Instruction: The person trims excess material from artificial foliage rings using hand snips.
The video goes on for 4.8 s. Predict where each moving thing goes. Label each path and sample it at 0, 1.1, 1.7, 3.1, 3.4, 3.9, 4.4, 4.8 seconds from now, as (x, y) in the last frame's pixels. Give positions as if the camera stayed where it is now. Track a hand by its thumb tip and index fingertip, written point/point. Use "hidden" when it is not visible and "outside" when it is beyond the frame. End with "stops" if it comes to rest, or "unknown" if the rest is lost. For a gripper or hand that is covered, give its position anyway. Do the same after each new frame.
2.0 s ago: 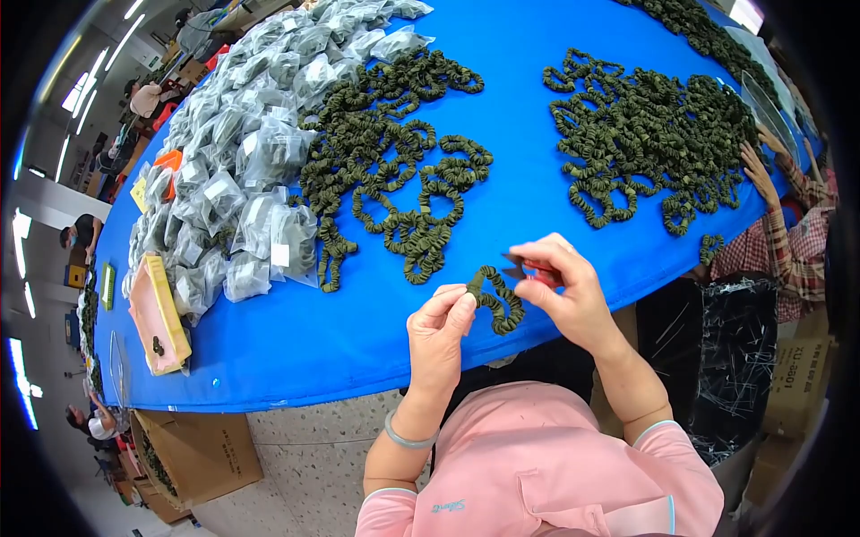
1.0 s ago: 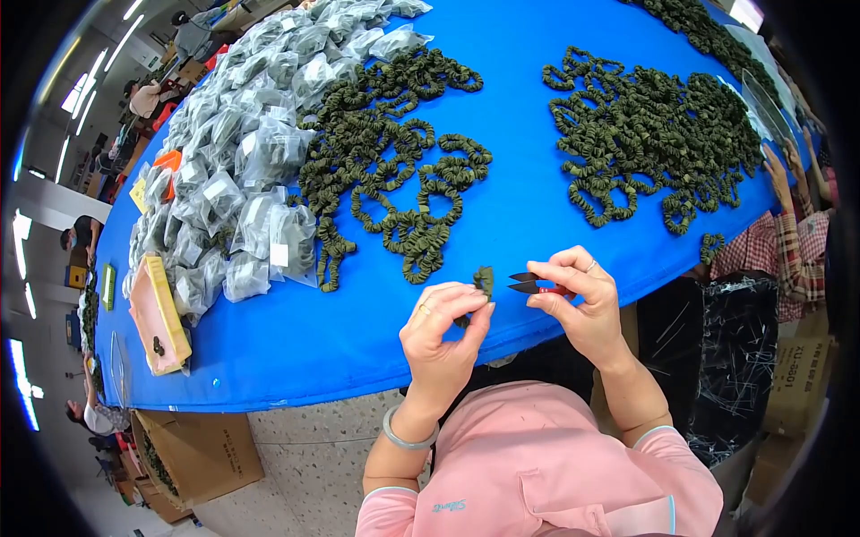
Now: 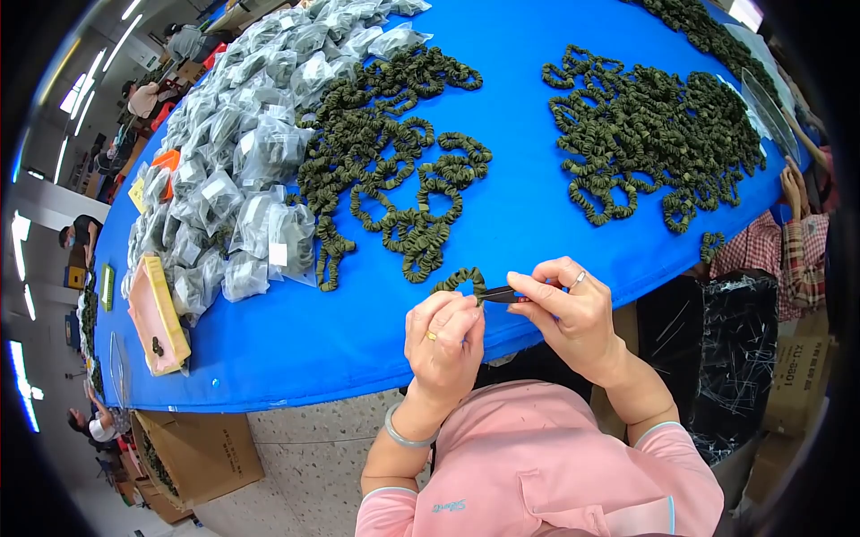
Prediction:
red-handled thread snips: (511, 295) (621, 198) (472, 270) (529, 264) (511, 264) (503, 280) (495, 295) (494, 290)
dark green ruffled ring: (462, 283) (590, 174) (518, 172) stops
dark green ruffled ring: hidden hidden (419, 293) (488, 298) (483, 306) (478, 305) stops
left hand: (474, 306)/(475, 311) (455, 267)/(444, 250) (397, 293)/(405, 283) (463, 305)/(455, 291) (466, 311)/(461, 294) (462, 305)/(455, 295) stops
right hand: (518, 302)/(517, 281) (585, 206)/(588, 192) (476, 284)/(470, 256) (500, 282)/(509, 290) (496, 283)/(498, 272) unknown

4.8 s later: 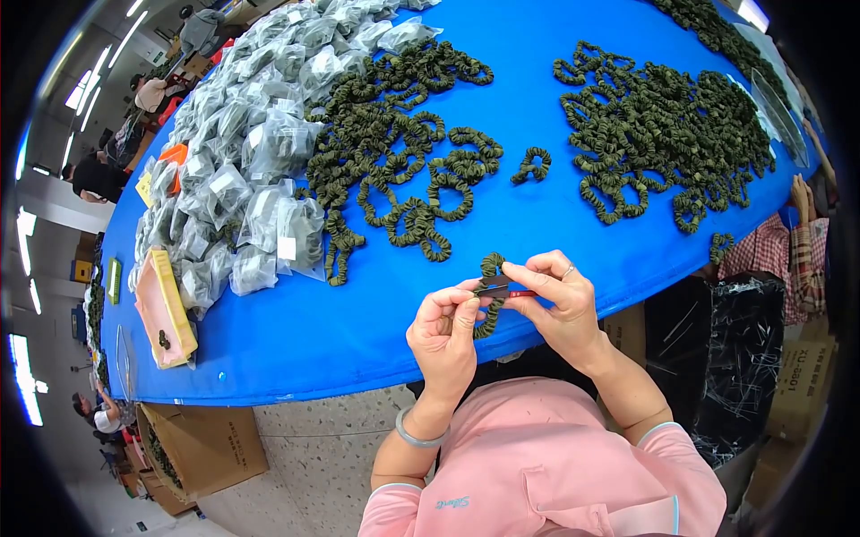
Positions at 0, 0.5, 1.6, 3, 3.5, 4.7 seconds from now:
red-handled thread snips: (505, 287) (498, 288) hidden (512, 243) (497, 255) (494, 290)
dark green ruffled ring: hidden hidden hidden (462, 263) (456, 282) (473, 291)
left hand: (475, 302)/(468, 297) (472, 303)/(465, 298) (524, 339)/(521, 337) (439, 285)/(444, 262) (464, 306)/(454, 282) (470, 318)/(457, 291)
right hand: (510, 302)/(506, 270) (510, 296)/(505, 273) (595, 166)/(609, 137) (486, 253)/(484, 268) (474, 273)/(476, 278) (494, 305)/(490, 279)

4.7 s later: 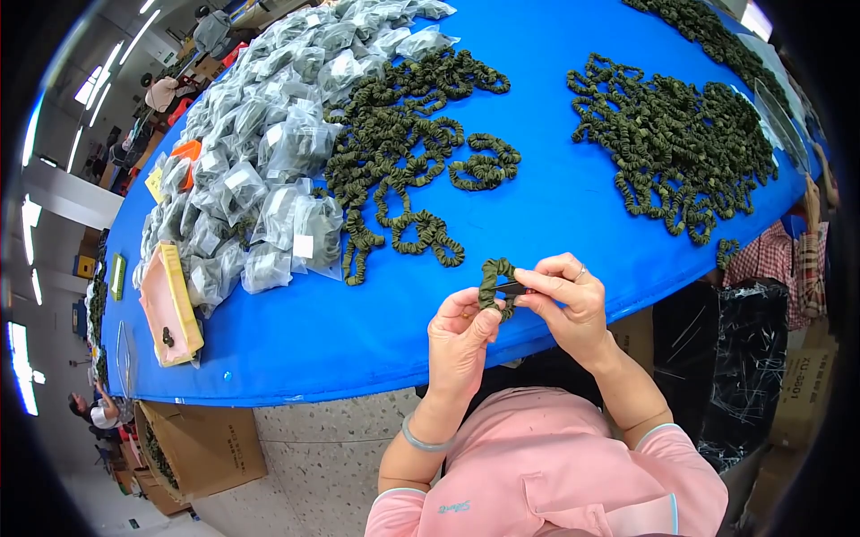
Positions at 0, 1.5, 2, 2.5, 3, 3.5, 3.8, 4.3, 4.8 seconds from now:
red-handled thread snips: (519, 287) (555, 253) (646, 199) (593, 243) (512, 262) (491, 264) (525, 266) (511, 299) (514, 299)
dark green ruffled ring: (497, 289) (504, 281) (596, 168) (591, 144) stops
dark green ruffled ring: hidden hidden hidden (404, 227) (483, 293) (475, 295) (478, 290) (478, 288) (514, 315)
left hand: (494, 314)/(482, 289) (509, 314)/(496, 287) (454, 289)/(447, 268) (408, 252)/(402, 239) (467, 303)/(470, 289) (475, 325)/(474, 307) (483, 318)/(478, 297) (490, 323)/(481, 300) (501, 325)/(500, 301)
right hand: (517, 303)/(516, 276) (525, 270)/(517, 276) (610, 203)/(595, 206) (561, 255)/(553, 235) (489, 274)/(481, 246) (463, 284)/(455, 282) (514, 284)/(509, 262) (513, 317)/(505, 286) (519, 302)/(517, 289)

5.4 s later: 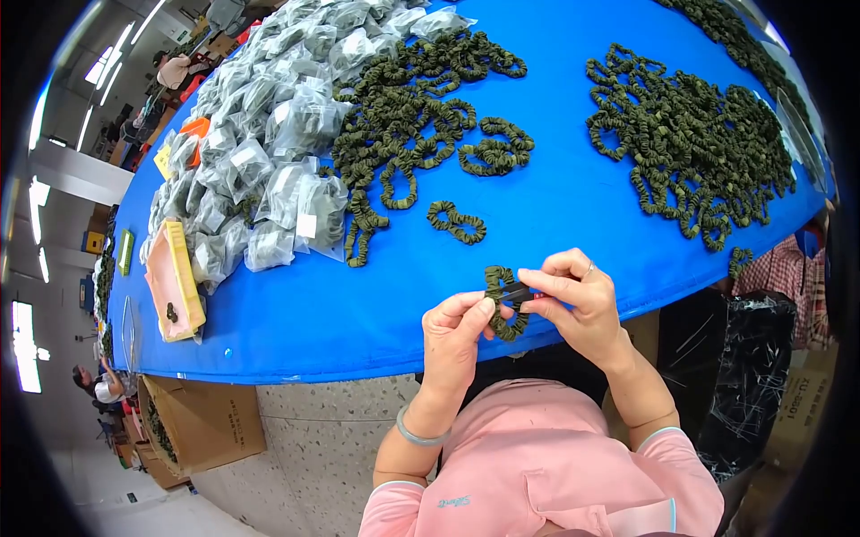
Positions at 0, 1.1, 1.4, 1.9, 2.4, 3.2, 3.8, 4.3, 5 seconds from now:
red-handled thread snips: (521, 293) (528, 288) (533, 283) (541, 274) (548, 266) (539, 273) (538, 280) (576, 269) (551, 264)
dark green ruffled ring: (457, 222) (457, 222) (457, 222) (457, 222) (489, 266) (496, 285) (499, 290) (524, 281) (519, 289)
left hand: (489, 307)/(496, 294) (498, 311)/(502, 295) (508, 305)/(512, 294) (440, 223)/(449, 208) (493, 280)/(483, 259) (503, 301)/(485, 272) (504, 308)/(501, 269) (510, 304)/(517, 289) (511, 303)/(508, 290)
right hand: (526, 298)/(525, 282) (534, 289)/(535, 272) (528, 303)/(531, 295) (655, 194)/(671, 170) (539, 283)/(537, 251) (543, 284)/(541, 260) (539, 292)/(540, 268) (538, 279)/(544, 284) (537, 275)/(540, 265)

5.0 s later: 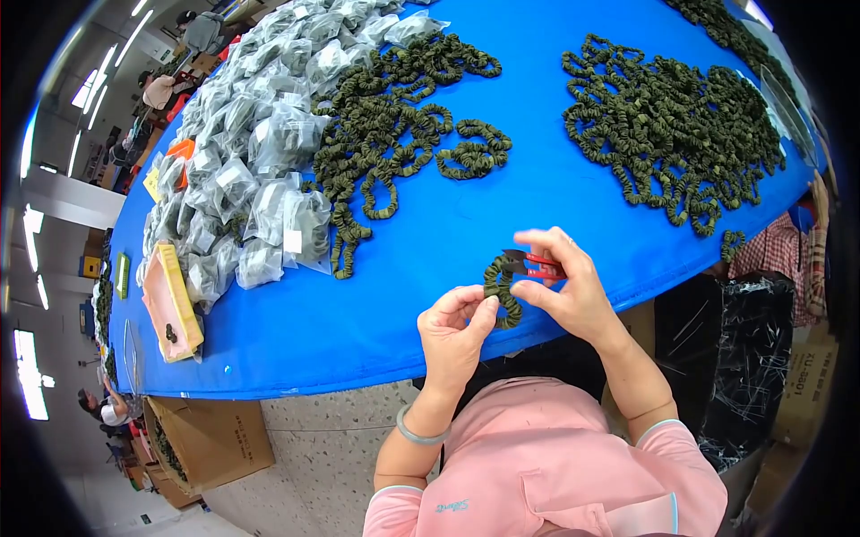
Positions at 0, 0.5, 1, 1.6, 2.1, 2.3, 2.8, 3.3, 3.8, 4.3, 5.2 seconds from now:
red-handled thread snips: (529, 264) (509, 288) (523, 282) (539, 275) (515, 290) (509, 294) (505, 291) (527, 290) (549, 289) (516, 295) hidden
dark green ruffled ring: hidden hidden hidden (467, 270) (455, 276) (463, 275) (461, 276) (489, 293) (516, 306) (478, 276) (611, 171)
left hand: (493, 306)/(490, 293) (493, 308)/(490, 297) (362, 256)/(353, 244) (454, 285)/(459, 267) (443, 291)/(449, 269) (452, 289)/(462, 269) (463, 305)/(446, 278) (477, 310)/(468, 290) (495, 325)/(488, 301) (487, 313)/(472, 299) (502, 308)/(501, 302)
right hand: (516, 276)/(519, 266) (520, 294)/(513, 272) (620, 177)/(632, 152) (513, 286)/(509, 261) (508, 309)/(501, 278) (506, 312)/(499, 283) (514, 299)/(512, 277) (531, 288)/(530, 274) (519, 314)/(517, 308) (510, 310)/(508, 276) (616, 193)/(621, 171)

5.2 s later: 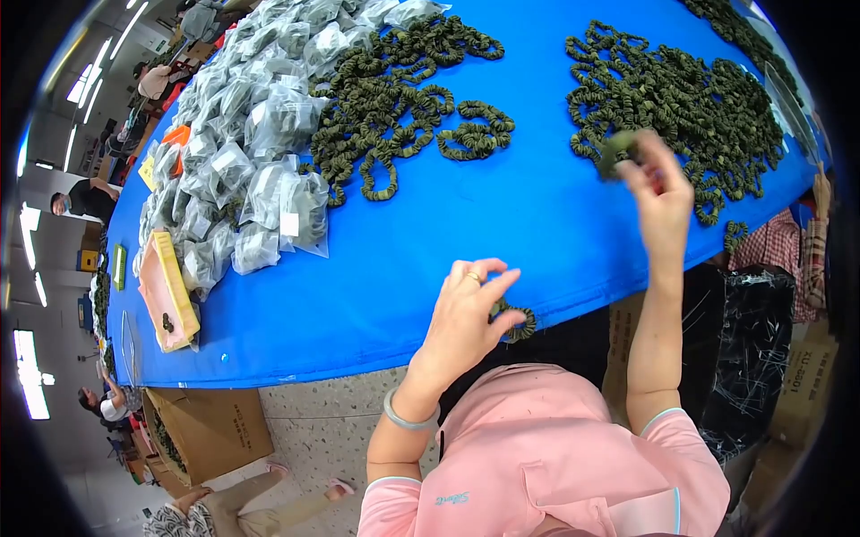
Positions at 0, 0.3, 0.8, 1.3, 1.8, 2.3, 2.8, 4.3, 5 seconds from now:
red-handled thread snips: hidden hidden (555, 239) (521, 265) (514, 270) (523, 264) (516, 273) (527, 241) (522, 244)
dark green ruffled ring: (513, 321) (486, 269) (513, 267) (494, 261) (500, 264) (492, 261) (456, 254) hidden hidden
dark green ruffled ring: (379, 177) (379, 177) (379, 177) (379, 177) (379, 177) (379, 177) (379, 177) (490, 230) (497, 241)
left hand: (505, 291)/(504, 285) (493, 274)/(484, 270) (493, 281)/(492, 254) (490, 287)/(481, 259) (498, 294)/(488, 266) (500, 293)/(486, 268) (488, 286)/(481, 281) (463, 249)/(467, 234) (479, 271)/(479, 254)
right hand: (622, 176)/(628, 154) (568, 239)/(567, 210) (529, 262)/(524, 262) (522, 280)/(521, 252) (521, 285)/(515, 253) (525, 283)/(523, 253) (521, 292)/(517, 259) (523, 261)/(524, 221) (524, 263)/(526, 233)

